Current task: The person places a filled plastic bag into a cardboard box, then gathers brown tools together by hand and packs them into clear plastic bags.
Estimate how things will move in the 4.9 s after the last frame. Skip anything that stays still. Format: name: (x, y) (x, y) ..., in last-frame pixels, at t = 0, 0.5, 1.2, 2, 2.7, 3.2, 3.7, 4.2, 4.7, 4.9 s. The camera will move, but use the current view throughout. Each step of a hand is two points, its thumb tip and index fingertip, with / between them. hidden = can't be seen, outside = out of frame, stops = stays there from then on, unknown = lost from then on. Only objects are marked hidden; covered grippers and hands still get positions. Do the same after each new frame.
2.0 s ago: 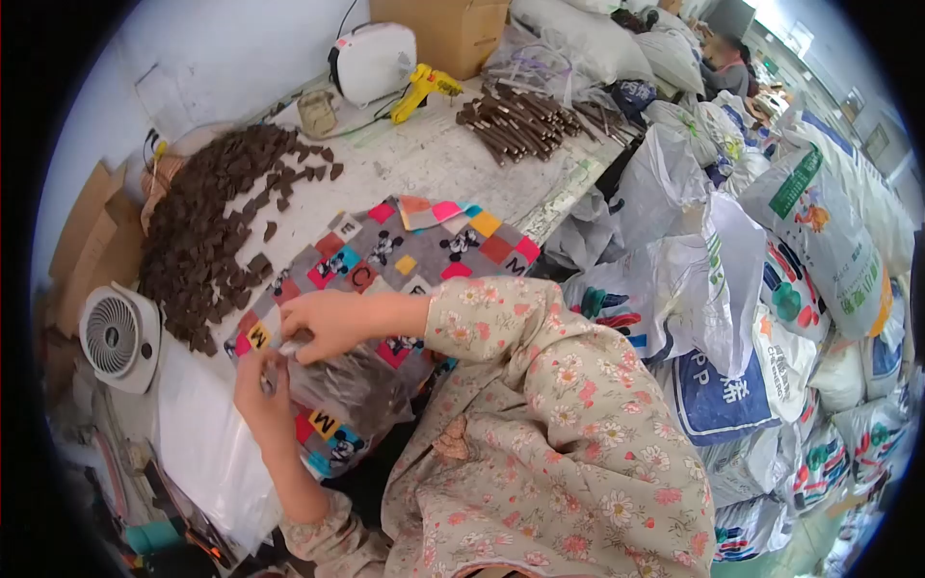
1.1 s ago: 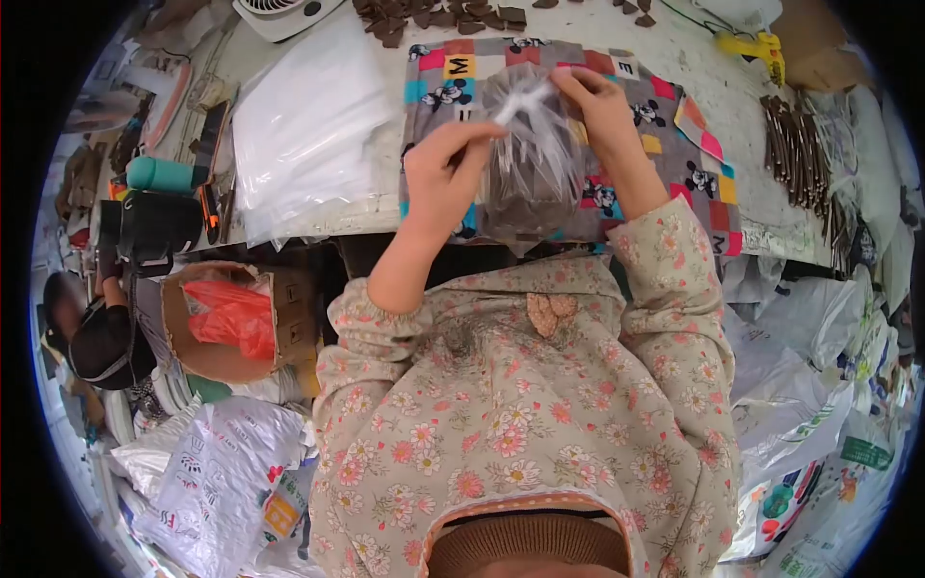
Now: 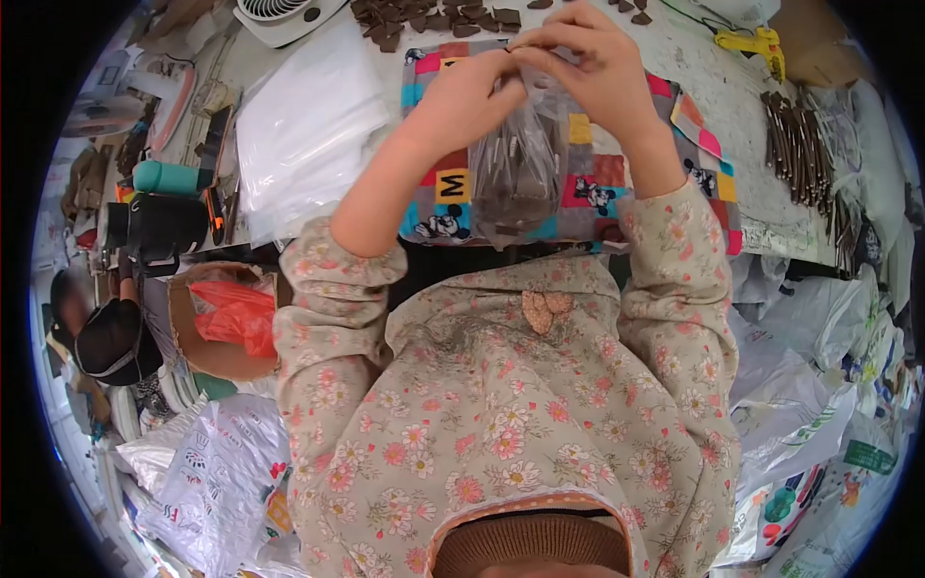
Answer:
filled clear plastic bag: (516, 163) (505, 161) (498, 156) (468, 146) (473, 77) (376, 556) (453, 521) (455, 512) (469, 508) hidden
left hand: (533, 86)/(508, 80) (488, 48)/(503, 73) (475, 69)/(466, 61) (394, 125)/(398, 132) (446, 212)/(393, 147) (378, 566)/(372, 566) (450, 538)/(450, 535) (444, 522)/(447, 522) (444, 516)/(451, 517) (290, 444)/(289, 446)
right hand: (539, 65)/(539, 25) (499, 91)/(502, 66) (503, 62)/(491, 61) (487, 68)/(487, 57) (464, 89)/(460, 56) (330, 404)/(315, 395) (378, 451)/(368, 452) (402, 418)/(392, 417) (397, 410)/(384, 408) (370, 392)/(360, 378)

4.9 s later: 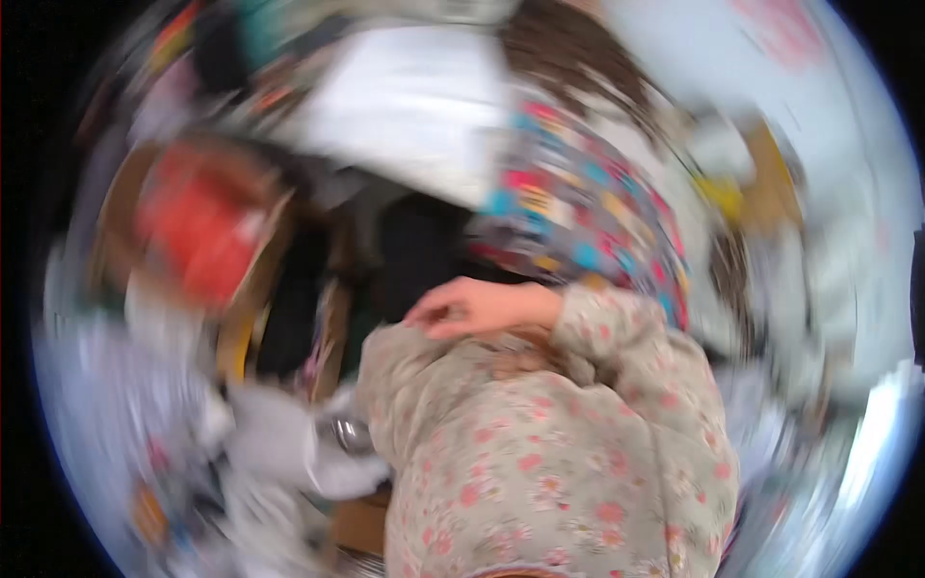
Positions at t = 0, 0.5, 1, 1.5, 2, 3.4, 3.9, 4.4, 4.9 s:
first bunch of brown tools: (736, 235) (736, 235) (727, 233) (719, 230) (739, 213) (661, 166) (661, 162) (672, 173) (670, 177)
left hand: (198, 416)/(193, 420) (579, 203)/(581, 178) (638, 227)/(640, 225) (637, 229)/(639, 227) (636, 221)/(641, 216) (607, 191)/(603, 181) (610, 188)/(606, 174) (610, 189)/(607, 170) (605, 199)/(597, 182)
right hand: (433, 339)/(412, 326) (690, 246)/(713, 242) (707, 247)/(732, 253) (702, 243)/(720, 238) (715, 228)/(738, 225) (638, 176)/(633, 169) (632, 171)/(632, 166) (636, 170)/(640, 165) (622, 171)/(625, 162)

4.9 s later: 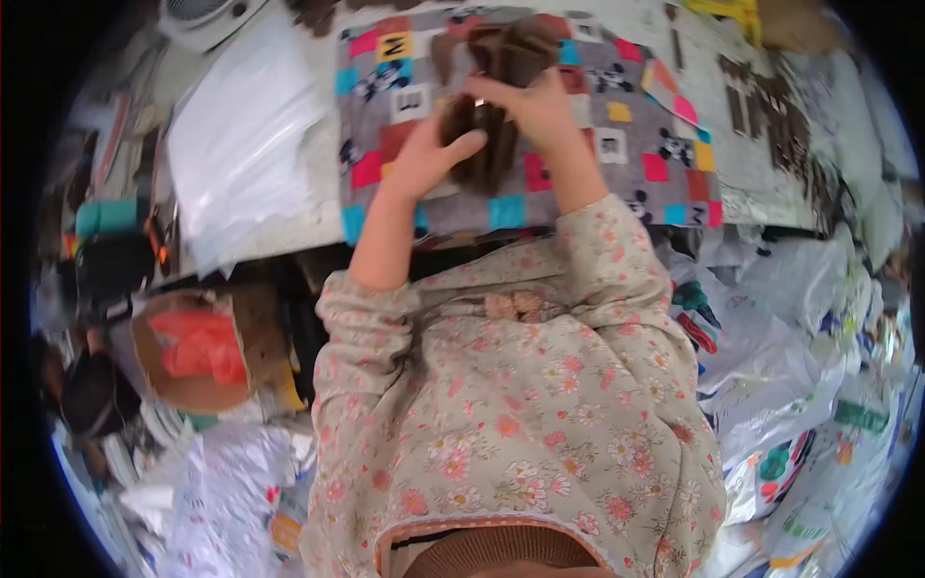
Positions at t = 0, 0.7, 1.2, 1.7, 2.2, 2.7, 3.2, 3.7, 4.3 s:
first bunch of brown tools: (494, 104) (455, 84) (401, 91) (405, 96) (403, 102) (287, 276) (295, 286) (353, 263) (367, 317)
clear plastic bag: hidden hidden hidden hidden hidden (234, 162) (235, 143) (457, 128) (447, 168)
single brown tool: (675, 38) (665, 16) (529, 46) hidden hidden hidden hidden hidden hidden
left hand: (482, 135)/(472, 101) (476, 82)/(467, 45) (420, 74)/(405, 50) (459, 111)/(435, 73) (440, 106)/(419, 88) (273, 295)/(273, 243) (289, 305)/(290, 247) (331, 274)/(350, 214) (378, 323)/(367, 274)
right hand: (467, 91)/(475, 63) (633, 15)/(653, 8) (525, 67)/(513, 29) (471, 131)/(454, 81) (448, 205)/(437, 122) (272, 133)/(261, 128) (275, 104)/(272, 99) (518, 118)/(521, 109) (500, 205)/(495, 196)

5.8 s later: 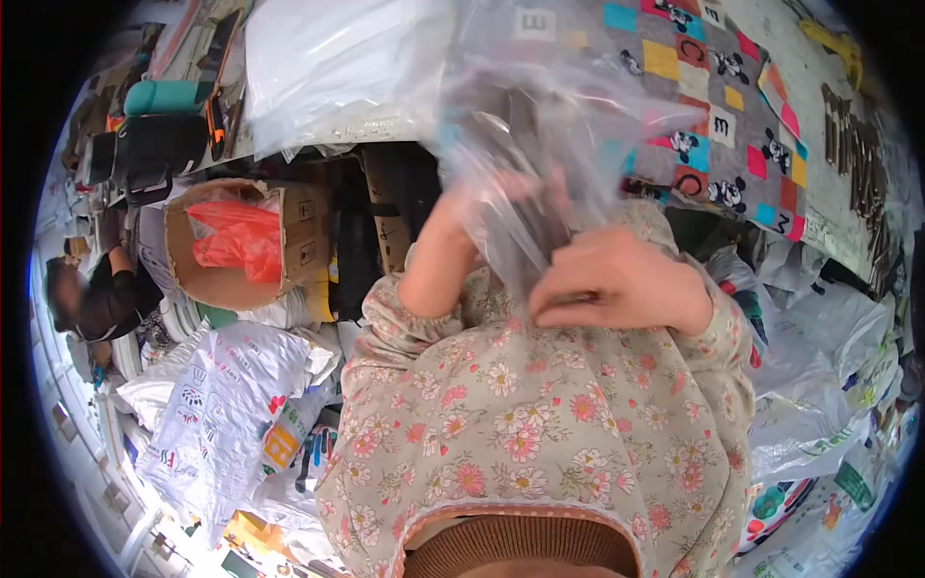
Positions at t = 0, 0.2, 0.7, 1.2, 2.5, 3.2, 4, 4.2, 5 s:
first bunch of brown tools: (513, 181) (472, 145) (466, 101) outside outside outside outside outside hidden
clear plastic bag: (542, 166) (459, 101) (481, 146) (549, 13) outside stops
second bunch of brown tools: (840, 133) (840, 133) (840, 133) (840, 133) (836, 130) (847, 140) (702, 84) (703, 84) (661, 55)
left hand: (530, 183)/(549, 149) (436, 150)/(477, 103) (467, 85)/(488, 73) outside (665, 90)/(682, 85) (747, 142)/(775, 102) (698, 127)/(697, 75) (702, 120)/(701, 78) (688, 106)/(681, 74)
right hand: (554, 298)/(541, 302) (609, 173)/(614, 151) (579, 239)/(579, 229) (636, 151)/(640, 116) (823, 123)/(849, 126) (822, 121)/(851, 112) (712, 89)/(739, 74) (745, 98)/(750, 76) (758, 94)/(747, 94)

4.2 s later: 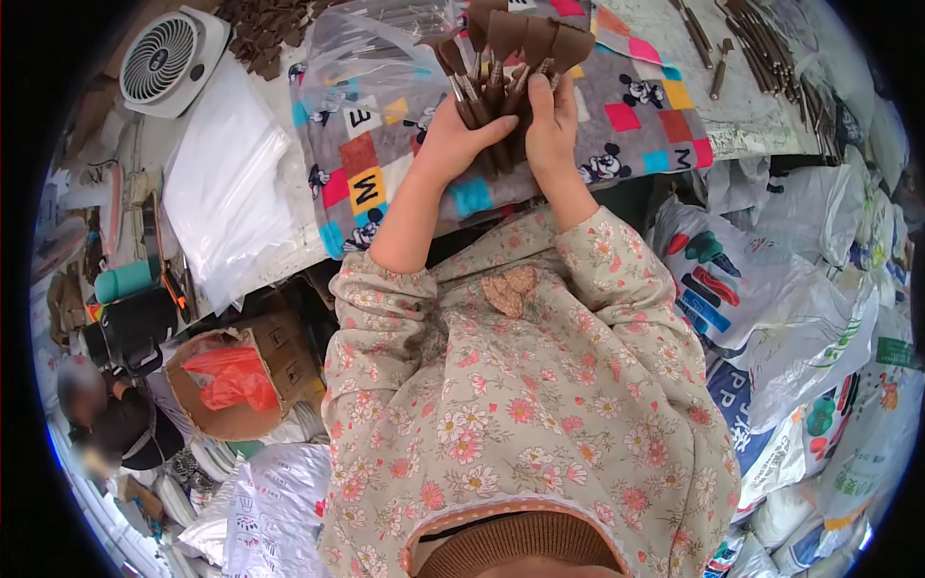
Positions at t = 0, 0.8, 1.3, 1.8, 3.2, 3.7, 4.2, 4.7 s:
second bunch of brown tools: (499, 90) (455, 88) (475, 88) (464, 91) (468, 89) (475, 101) (451, 108) (424, 112)
small bunch of brown tools: hidden (579, 94) (546, 70) (531, 77) (601, 74) (567, 87) stops
left hand: (517, 122)/(504, 81) (496, 120)/(483, 91) (509, 126)/(501, 96) (498, 120)/(500, 98) (495, 109)/(487, 88) (506, 110)/(511, 98) (492, 115)/(485, 109) (467, 95)/(449, 83)
right hand: (538, 76)/(537, 49) (557, 59)/(552, 65) (513, 57)/(513, 56) (488, 78)/(493, 63) (591, 38)/(611, 20) (547, 57)/(549, 46) (520, 77)/(504, 69) (496, 141)/(476, 126)

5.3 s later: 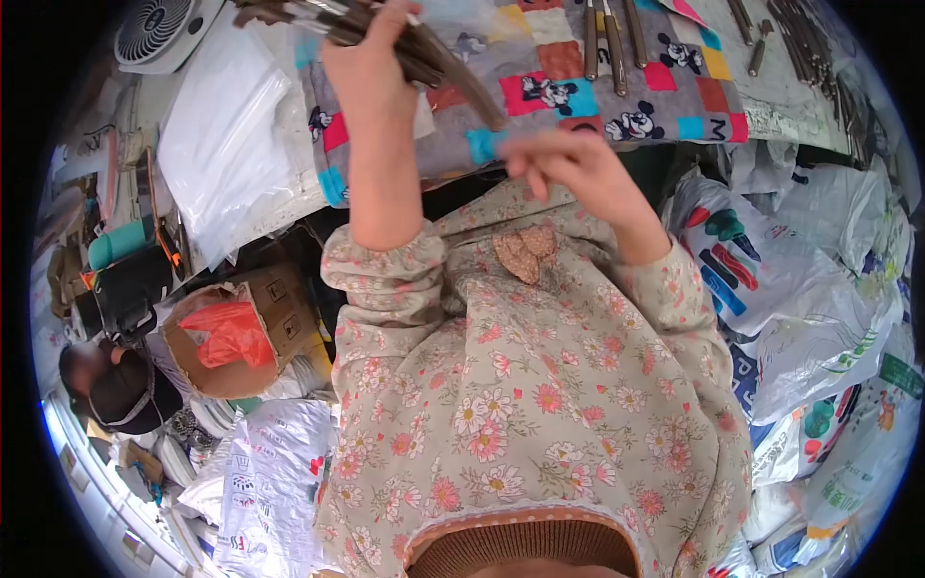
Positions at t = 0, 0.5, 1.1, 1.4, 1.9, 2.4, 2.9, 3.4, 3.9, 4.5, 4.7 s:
second bunch of brown tools: (379, 32) (400, 20) (417, 15) (415, 21) (410, 31) (408, 34) (404, 34) (416, 36) (449, 12) (519, 33) (526, 49)
left hand: outside/(394, 2) outside outside outside (391, 3)/(420, 12) (446, 1)/(454, 17) (461, 4)/(456, 25) (462, 21)/(420, 20) (504, 12)/(492, 15) (561, 64)/(532, 31) (553, 72)/(540, 43)
right hand: (536, 167)/(504, 151) (465, 126)/(443, 85) (493, 150)/(478, 115) (548, 143)/(546, 106) (539, 172)/(530, 130) (526, 204)/(499, 165) (518, 190)/(498, 138) (471, 141)/(483, 77) (624, 98)/(628, 55) (548, 52)/(549, 25) (572, 31)/(562, 22)

